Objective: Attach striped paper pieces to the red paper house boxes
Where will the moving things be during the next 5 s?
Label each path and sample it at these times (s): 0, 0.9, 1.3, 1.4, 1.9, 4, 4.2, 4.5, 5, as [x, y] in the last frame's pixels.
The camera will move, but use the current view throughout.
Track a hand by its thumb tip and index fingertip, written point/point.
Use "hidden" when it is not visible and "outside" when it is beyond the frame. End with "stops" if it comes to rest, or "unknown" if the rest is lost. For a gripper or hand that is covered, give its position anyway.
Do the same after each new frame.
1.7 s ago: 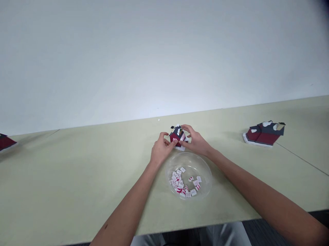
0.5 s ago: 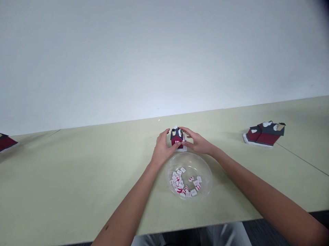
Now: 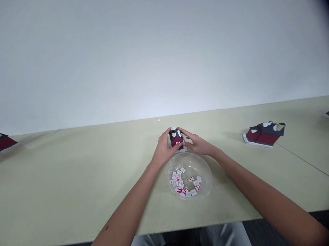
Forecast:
red paper house box: [177, 139] [171, 137] [167, 136] [164, 137] [147, 136] hidden outside stops
red and white striped paper piece: [178, 143] [172, 141] [167, 141] [164, 141] [148, 138] hidden hidden outside outside
left hand: [180, 144]/[172, 128] [174, 140]/[166, 127] [171, 140]/[162, 127] [168, 139]/[159, 127] [151, 137]/[142, 128] unknown
right hand: [182, 143]/[177, 127] [181, 145]/[177, 135] [181, 148]/[177, 141] [181, 148]/[177, 140] [181, 150]/[178, 143] [181, 149]/[178, 144] [181, 149]/[178, 144] [184, 147]/[181, 144] [263, 119]/[297, 113]

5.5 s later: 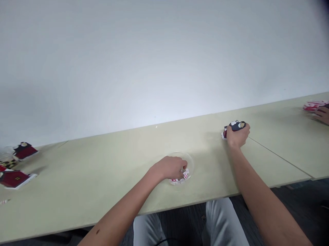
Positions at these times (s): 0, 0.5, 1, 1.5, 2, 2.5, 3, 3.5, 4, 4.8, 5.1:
red paper house box: [234, 130] [188, 139] [185, 139] [183, 136] [182, 135] [176, 139] [175, 142] [181, 141] [181, 142] [180, 143] [179, 143]
red and white striped paper piece: hidden hidden hidden hidden [170, 134] [162, 140] [165, 142] [164, 142] [168, 143] [172, 145] [172, 145]
left hand: [183, 177]/[185, 172] [186, 173]/[186, 173] [185, 172]/[187, 174] [184, 171]/[186, 175] [168, 136]/[171, 134] [162, 138]/[163, 140] [165, 141]/[165, 142] [166, 142]/[165, 142] [170, 143]/[169, 143] [174, 144]/[172, 145] [174, 144]/[172, 144]
right hand: [228, 126]/[244, 123] [188, 135]/[189, 129] [186, 136]/[188, 127] [180, 136]/[184, 125] [179, 137]/[179, 128] [176, 141]/[175, 131] [175, 146]/[171, 136] [180, 135]/[180, 132] [180, 135]/[179, 134] [179, 137]/[178, 136] [179, 137]/[177, 137]

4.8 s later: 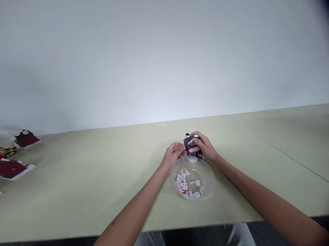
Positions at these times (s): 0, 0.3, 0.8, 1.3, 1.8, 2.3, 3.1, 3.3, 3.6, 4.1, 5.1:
red paper house box: [193, 147] [192, 147] [191, 147] [191, 147] [191, 147] [191, 147] [191, 147] [191, 147] [190, 147] [189, 147] [186, 145]
right hand: [193, 139]/[190, 138] [192, 140]/[190, 139] [192, 140]/[189, 139] [192, 140]/[189, 139] [192, 140]/[189, 140] [192, 140]/[189, 140] [192, 140]/[190, 138] [192, 141]/[189, 136] [193, 140]/[192, 133] [192, 138]/[192, 133] [187, 143]/[191, 142]

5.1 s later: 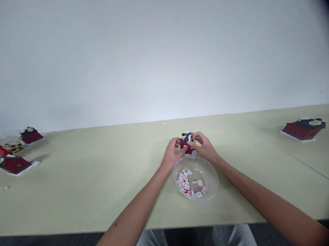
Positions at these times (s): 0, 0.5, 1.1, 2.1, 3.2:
left hand: [186, 148]/[183, 141] [185, 147]/[182, 140] [184, 146]/[182, 140] [185, 146]/[180, 134] [186, 149]/[181, 129]
right hand: [189, 142]/[193, 140] [187, 148]/[192, 139] [186, 148]/[190, 136] [186, 149]/[185, 133] [187, 150]/[182, 137]

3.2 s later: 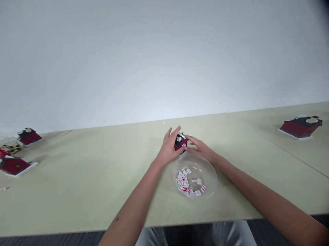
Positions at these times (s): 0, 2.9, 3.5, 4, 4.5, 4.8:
red paper house box: [181, 142] [41, 151] stops
red paper house box: [300, 127] [300, 127] [299, 121] [293, 127] [226, 121] [199, 125]
red and white striped paper piece: [184, 145] hidden hidden [40, 151] stops
left hand: [185, 148]/[180, 128] [93, 142]/[96, 137] [193, 177]/[198, 174] [192, 178]/[194, 179] [195, 173]/[197, 177] [195, 145]/[193, 154]
right hand: [185, 149]/[181, 136] [185, 149]/[182, 144] [275, 119]/[304, 114] [288, 123]/[307, 120] [226, 121]/[233, 113] [197, 125]/[205, 119]

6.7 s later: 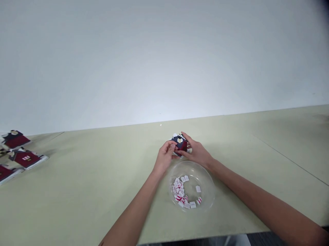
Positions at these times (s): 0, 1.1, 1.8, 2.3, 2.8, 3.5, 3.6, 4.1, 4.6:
red and white striped paper piece: [175, 144] [180, 151] [177, 149] [176, 149] [177, 148] [177, 148] [177, 148] [176, 148] [174, 149]
left hand: [176, 144]/[176, 145] [181, 149]/[179, 150] [177, 148]/[175, 150] [177, 148]/[172, 148] [177, 148]/[172, 148] [177, 147]/[173, 148] [177, 148]/[173, 148] [178, 148]/[174, 150] [176, 150]/[174, 152]

